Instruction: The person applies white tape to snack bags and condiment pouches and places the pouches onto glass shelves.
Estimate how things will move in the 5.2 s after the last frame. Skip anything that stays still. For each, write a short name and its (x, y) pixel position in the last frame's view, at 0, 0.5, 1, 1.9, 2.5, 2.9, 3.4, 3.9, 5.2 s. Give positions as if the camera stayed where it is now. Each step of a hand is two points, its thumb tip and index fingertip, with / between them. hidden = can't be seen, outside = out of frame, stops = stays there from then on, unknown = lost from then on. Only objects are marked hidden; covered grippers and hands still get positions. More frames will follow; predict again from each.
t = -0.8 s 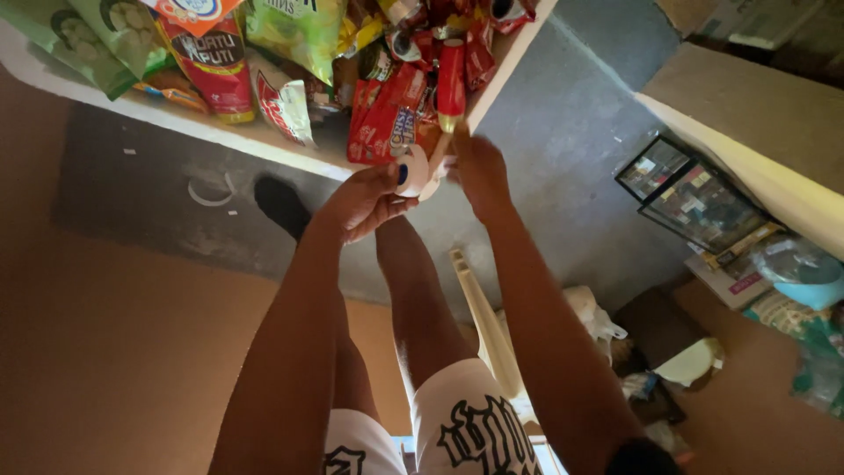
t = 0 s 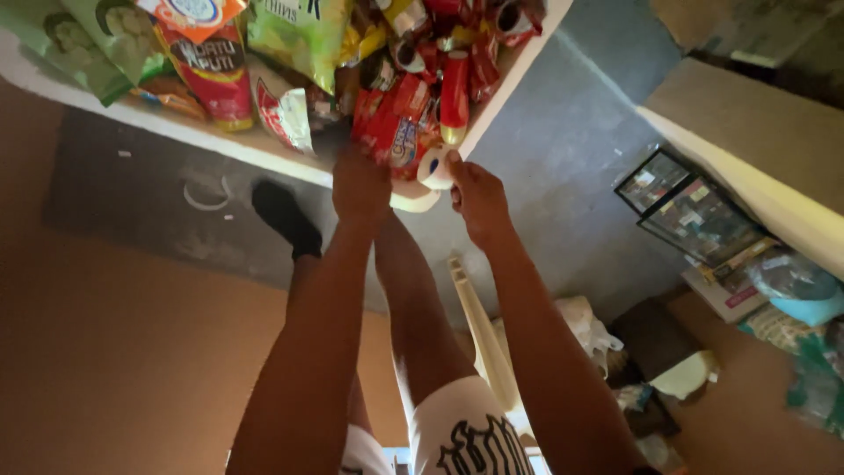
white tape roll with blue core: (437, 168) (435, 173) (402, 165) outside hidden hidden hidden hidden hidden
red Crispy Fry packet: (396, 129) (364, 144) (348, 197) outside outside outside hidden outside hidden
left hand: (386, 161)/(373, 147) (363, 172)/(354, 172) (305, 189)/(329, 186) outside unknown
right hand: (453, 155)/(451, 184) (448, 164)/(444, 185) (419, 162)/(408, 164) outside unknown

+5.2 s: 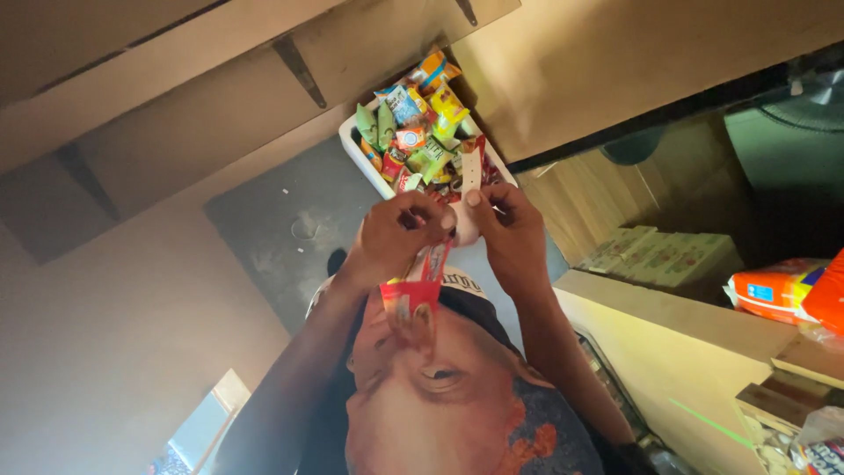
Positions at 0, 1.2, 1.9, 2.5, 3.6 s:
red Crispy Fry packet: (415, 301) (420, 318) (421, 319) (393, 331) (414, 305)
left hand: (448, 222)/(436, 219) (457, 244)/(453, 206) (445, 241)/(446, 199) (422, 249)/(428, 211) (439, 243)/(437, 214)
right hand: (474, 199)/(473, 202) (489, 200)/(486, 208) (515, 207)/(542, 174) (510, 260)/(469, 193) (491, 201)/(473, 187)

